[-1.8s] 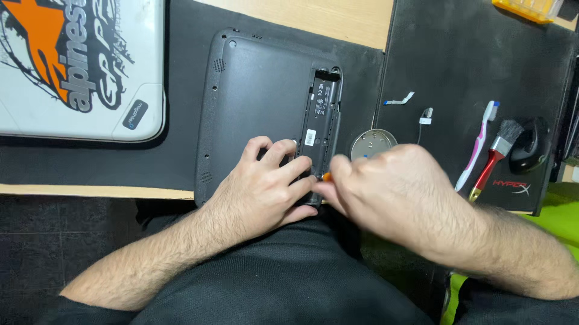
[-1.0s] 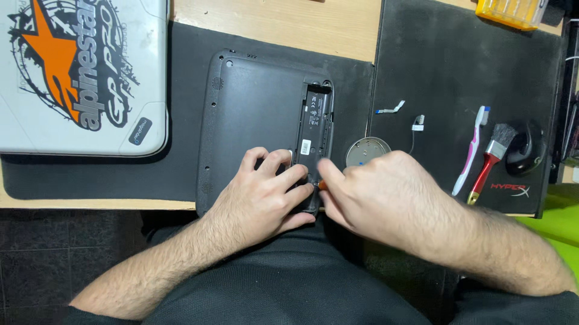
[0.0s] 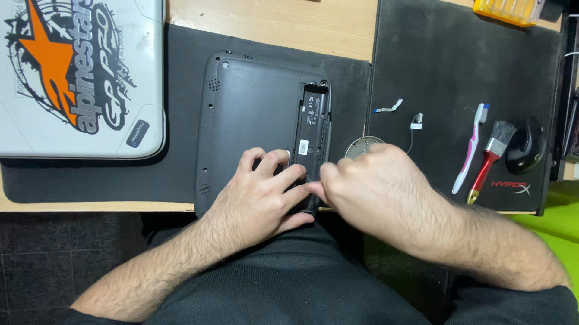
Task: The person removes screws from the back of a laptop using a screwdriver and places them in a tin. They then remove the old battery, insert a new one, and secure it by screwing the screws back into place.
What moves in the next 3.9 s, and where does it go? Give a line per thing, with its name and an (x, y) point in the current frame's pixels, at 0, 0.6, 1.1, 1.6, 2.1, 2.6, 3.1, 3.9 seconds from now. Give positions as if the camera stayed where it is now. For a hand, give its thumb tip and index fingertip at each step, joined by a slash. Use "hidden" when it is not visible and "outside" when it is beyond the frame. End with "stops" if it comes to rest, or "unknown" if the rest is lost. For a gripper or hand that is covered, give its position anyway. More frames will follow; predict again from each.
dark gray laptop: (262, 135) (263, 134) (264, 136) (264, 142) (271, 123) (275, 126) (267, 127) (270, 118)
orange screwdriver: hidden hidden (369, 181) (418, 189) (404, 174) (416, 178) (412, 183) (431, 181)
round metal tin: (367, 154) (367, 154) (367, 154) (367, 154) (386, 156) (397, 156) (391, 159) (385, 162)
left hand: (311, 218)/(300, 190) (312, 218)/(299, 187) (316, 223)/(292, 199) (327, 214)/(312, 185) (269, 207)/(281, 204) (311, 183)/(327, 165) (232, 206)/(259, 194) (229, 160)/(225, 150)
right hand: (309, 186)/(348, 189) (329, 187)/(339, 194) (358, 183)/(373, 178) (381, 181)/(409, 186) (372, 173)/(401, 177) (384, 174)/(412, 173) (378, 178)/(410, 177) (433, 179)/(429, 172)

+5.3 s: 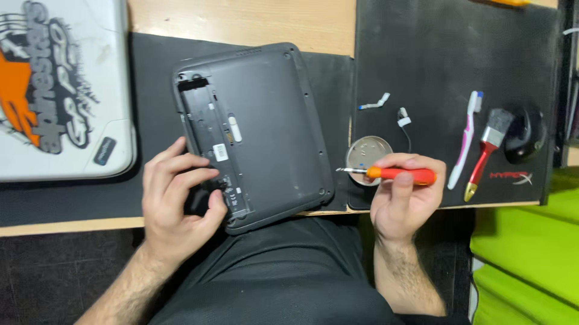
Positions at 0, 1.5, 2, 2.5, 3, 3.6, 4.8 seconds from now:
orange screwdriver: (392, 174) (273, 164) (270, 168) (274, 171) (275, 171) (275, 171) (236, 185)
small screw: (339, 169) (225, 180) (229, 177) (233, 179) (235, 178) (229, 177) (199, 197)
left hand: (215, 186)/(211, 175) (227, 177)/(224, 179) (231, 177)/(228, 177) (231, 176)/(230, 175) (233, 176)/(232, 176) (224, 181)/(208, 163) (211, 209)/(209, 210)
right hand: (406, 173)/(408, 166) (267, 164)/(282, 152) (261, 165)/(276, 159) (265, 169)/(278, 164) (265, 168)/(277, 164) (256, 170)/(276, 162) (218, 187)/(232, 178)

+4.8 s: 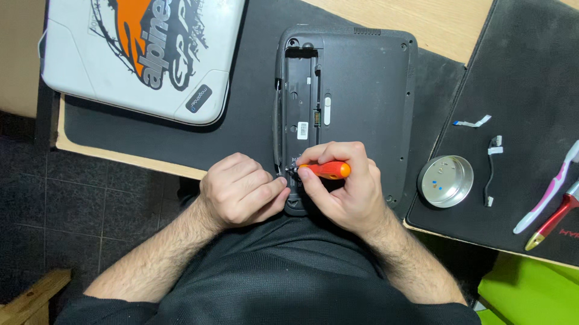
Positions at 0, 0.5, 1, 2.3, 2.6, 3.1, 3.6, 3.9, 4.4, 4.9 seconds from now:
orange screwdriver: (321, 170) (316, 167) (308, 172) hidden (300, 181) (301, 183) (300, 183) (297, 182) (305, 182) (296, 189)
left hand: (289, 186)/(283, 185) (291, 184)/(284, 183) (290, 186)/(282, 185) (286, 179)/(294, 170) (305, 186)/(302, 170) (287, 177)/(294, 125) (304, 195)/(313, 120) (291, 185)/(315, 115) (300, 191)/(311, 115) (291, 184)/(311, 116)
right hand: (302, 166)/(320, 161) (297, 170)/(314, 155) (301, 171)/(299, 167) (300, 184)/(286, 177) (294, 191)/(314, 180) (295, 198)/(284, 174) (287, 198)/(305, 186) (293, 194)/(301, 183) (287, 197)/(316, 183) (305, 201)/(301, 190)

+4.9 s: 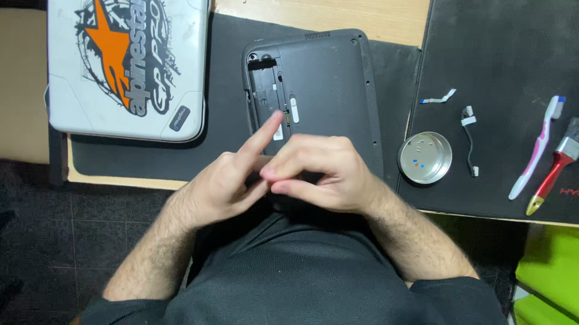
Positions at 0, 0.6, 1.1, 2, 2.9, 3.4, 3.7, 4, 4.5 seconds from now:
dark gray laptop: (314, 120) (314, 120) (314, 120) (313, 119) (313, 122) (316, 134) (315, 137) (315, 134) (313, 129)
orange screwdriver: (271, 181) (271, 172) (273, 178) (456, 184) (474, 164) (478, 174) (364, 141) (325, 110) (328, 116)
small screw: hidden hidden hidden hidden hidden (421, 155) (306, 156) (285, 136) (281, 140)
left hand: (272, 180)/(275, 115) (272, 178)/(269, 110) (270, 183)/(275, 117) (268, 154)/(257, 130) (267, 158)/(256, 126) (264, 161)/(254, 133) (257, 145)/(249, 119) (267, 143)/(265, 125) (280, 138)/(280, 135)
right hand: (274, 188)/(271, 179) (264, 187)/(275, 170) (263, 192)/(270, 173) (451, 184)/(466, 179) (470, 159)/(486, 160) (489, 174)/(494, 167) (371, 136)/(375, 122) (327, 100)/(333, 88) (331, 111)/(338, 94)

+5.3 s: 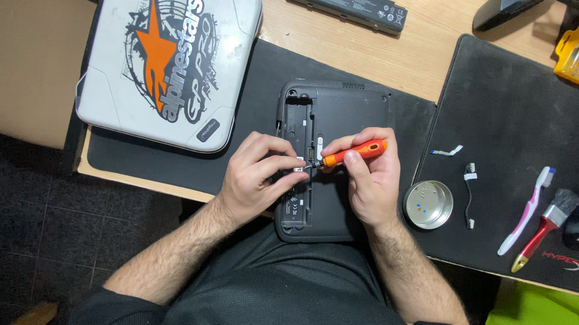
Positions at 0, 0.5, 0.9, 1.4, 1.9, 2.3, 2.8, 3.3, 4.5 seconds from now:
orange screwdriver: (348, 155) (348, 156) (347, 156) (346, 156) (344, 157) (340, 151) (316, 149) (313, 152) (297, 159)
left hand: (306, 168)/(304, 164) (299, 164)/(300, 164) (300, 164)/(300, 166) (299, 164)/(298, 166) (297, 164)/(297, 166) (287, 170)/(284, 158) (275, 167)/(276, 151) (273, 167)/(278, 150) (291, 159)/(289, 159)
right hand: (352, 150)/(362, 140) (350, 152)/(361, 143) (348, 152)/(359, 142) (346, 152)/(357, 144) (342, 154)/(353, 145) (334, 154)/(349, 138) (307, 153)/(321, 137) (303, 157)/(313, 140) (302, 165)/(291, 131)

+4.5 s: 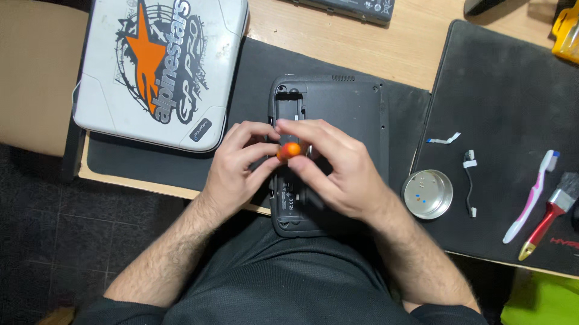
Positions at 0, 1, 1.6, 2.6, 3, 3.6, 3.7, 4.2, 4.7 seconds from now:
orange screwdriver: (289, 152) (285, 154) (286, 156) (285, 162) (284, 161) (282, 154) (281, 155) (290, 153) (329, 130)
left hand: (284, 153)/(282, 154) (290, 163)/(284, 158) (291, 160)/(287, 154) (287, 162)/(289, 153) (288, 164)/(285, 157) (289, 161)/(284, 157) (285, 160)/(282, 162) (259, 156)/(261, 144) (280, 169)/(280, 161)
right hand: (291, 157)/(278, 123) (272, 163)/(281, 148) (278, 161)/(287, 155) (277, 164)/(280, 161) (276, 164)/(279, 159) (273, 161)/(281, 152) (279, 156)/(273, 154) (282, 153)/(277, 148) (340, 121)/(335, 100)

